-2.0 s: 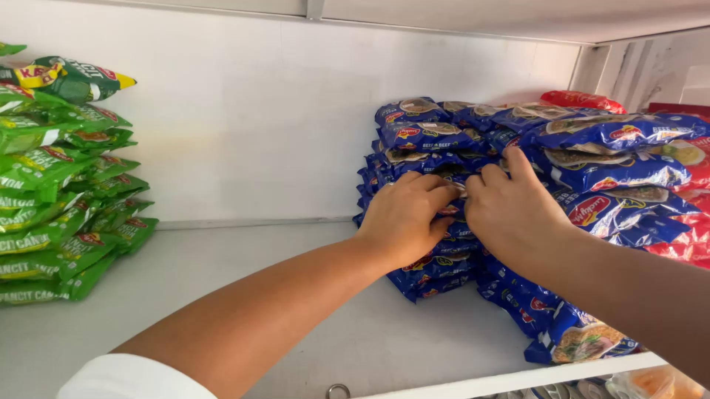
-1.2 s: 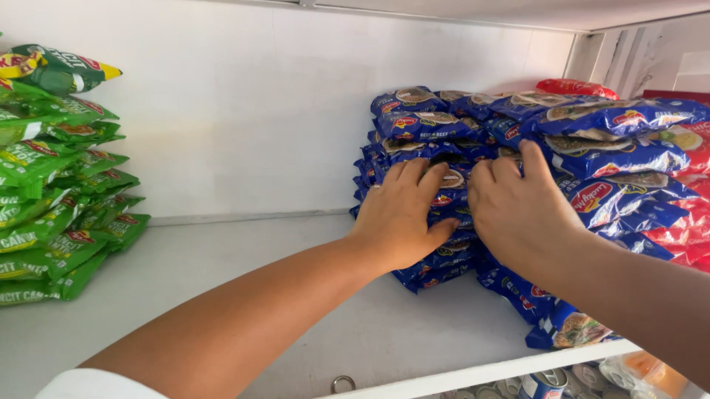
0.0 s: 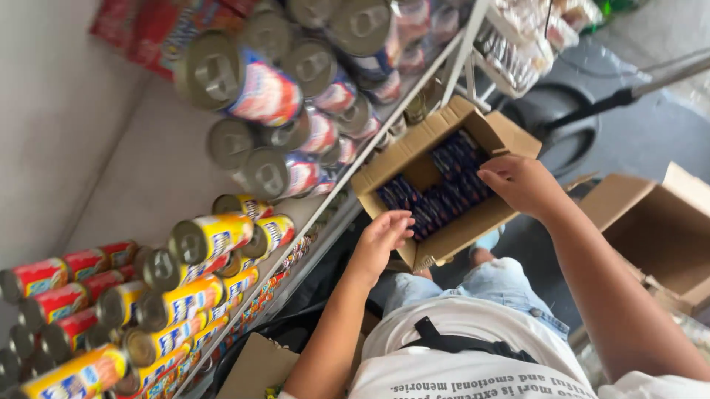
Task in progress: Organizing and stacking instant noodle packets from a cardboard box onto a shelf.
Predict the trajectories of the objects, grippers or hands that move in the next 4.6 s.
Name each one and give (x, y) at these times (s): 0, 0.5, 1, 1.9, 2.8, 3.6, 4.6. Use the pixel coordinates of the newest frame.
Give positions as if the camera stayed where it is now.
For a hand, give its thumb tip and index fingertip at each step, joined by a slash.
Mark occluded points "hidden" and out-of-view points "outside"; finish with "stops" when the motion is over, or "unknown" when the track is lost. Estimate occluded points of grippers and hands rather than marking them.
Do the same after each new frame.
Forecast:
blue instant noodle packet: hidden hidden (419, 212) (440, 193) (424, 209) (442, 248) hidden
left hand: (402, 221)/(410, 216) (408, 206)/(406, 205) (404, 209)/(400, 209) (406, 181)/(413, 193) (368, 214)/(386, 208) (409, 291)/(377, 240) unknown
right hand: (482, 175)/(482, 168) (439, 198)/(440, 200) (408, 208)/(415, 190) (460, 173)/(455, 175) (476, 216)/(471, 222) (459, 267)/(457, 215) unknown

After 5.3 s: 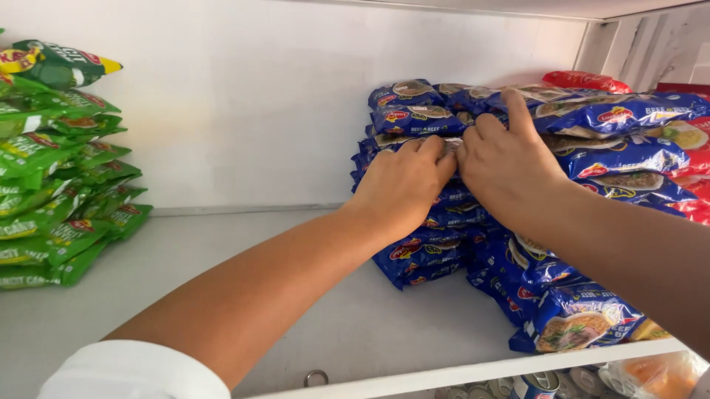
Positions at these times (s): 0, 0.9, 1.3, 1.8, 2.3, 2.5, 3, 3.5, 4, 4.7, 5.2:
left hand: (435, 186)/(442, 168) (460, 198)/(450, 134) (564, 293)/(550, 201) outside outside outside outside outside outside outside outside
right hand: (480, 167)/(481, 151) (491, 174)/(472, 134) (563, 300)/(543, 229) outside outside outside outside outside outside outside outside

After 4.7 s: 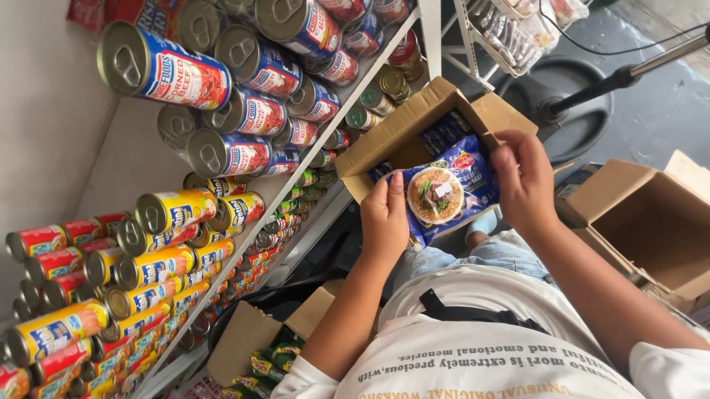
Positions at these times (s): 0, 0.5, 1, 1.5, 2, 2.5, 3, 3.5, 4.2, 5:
blue instant noodle packet: (446, 188) (482, 177) (361, 373) hidden hidden hidden hidden hidden hidden hidden
left hand: (398, 175)/(406, 176) (427, 199)/(404, 172) (374, 326)/(342, 293) unknown
right hand: (503, 144)/(494, 148) (482, 195)/(467, 176) (416, 295)/(367, 297) outside unknown

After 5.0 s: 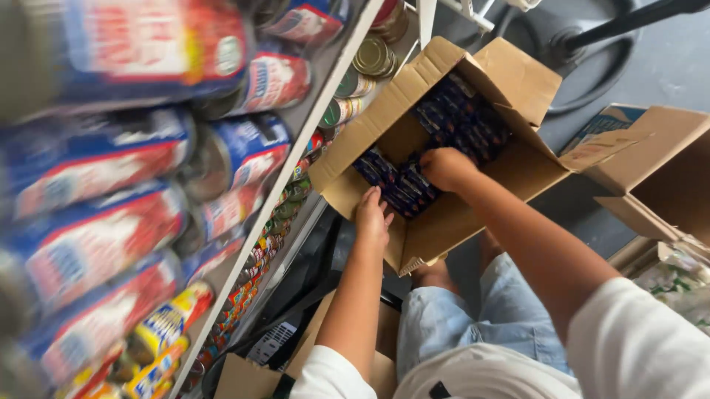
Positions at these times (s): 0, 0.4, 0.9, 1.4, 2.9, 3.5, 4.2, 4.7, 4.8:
blue instant noodle packet: hidden (389, 175) (383, 159) (408, 225) outside hidden hidden hidden hidden
left hand: (377, 190)/(376, 185) (371, 184)/(371, 180) (370, 184)/(359, 177) (375, 208)/(376, 212) outside unknown
right hand: (424, 171)/(422, 166) (389, 189)/(393, 174) (392, 169)/(398, 164) (443, 187)/(438, 189) outside unknown

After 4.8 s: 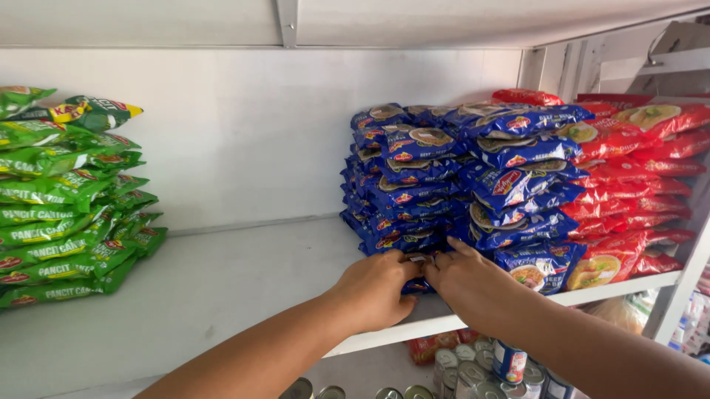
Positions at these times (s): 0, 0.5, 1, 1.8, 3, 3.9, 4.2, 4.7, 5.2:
blue instant noodle packet: (417, 272) (435, 281) stops
blue instant noodle packet: hidden hidden hidden outside outside outside outside outside (495, 323)
left hand: (411, 304)/(424, 277) outside/(498, 342) outside outside outside outside outside outside (495, 357)/(499, 346)
right hand: (458, 292)/(433, 269) (513, 375)/(508, 324) outside outside outside outside outside outside (545, 355)/(534, 321)

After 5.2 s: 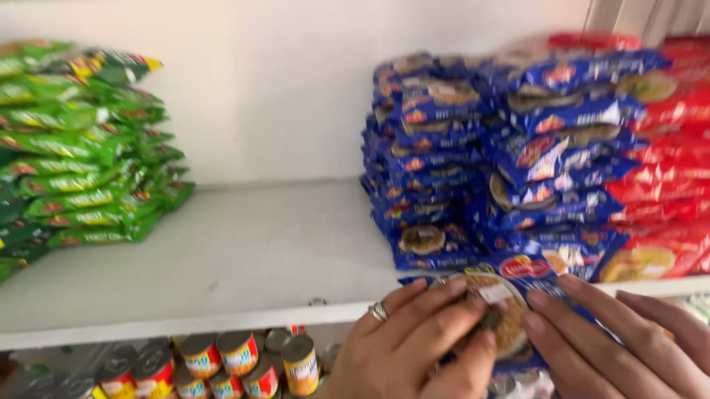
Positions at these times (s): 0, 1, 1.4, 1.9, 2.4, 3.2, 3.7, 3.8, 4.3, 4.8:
blue instant noodle packet: (497, 308) (438, 228) (441, 226) (448, 226) (435, 239) hidden hidden hidden hidden hidden
left hand: (478, 350)/(482, 340) (419, 263)/(431, 230) (425, 265)/(433, 221) (455, 288)/(446, 225) outside outside outside outside outside outside
right hand: (546, 353)/(537, 314) (468, 256)/(444, 218) (470, 254)/(444, 208) (479, 282)/(465, 224) outside outside outside outside outside outside

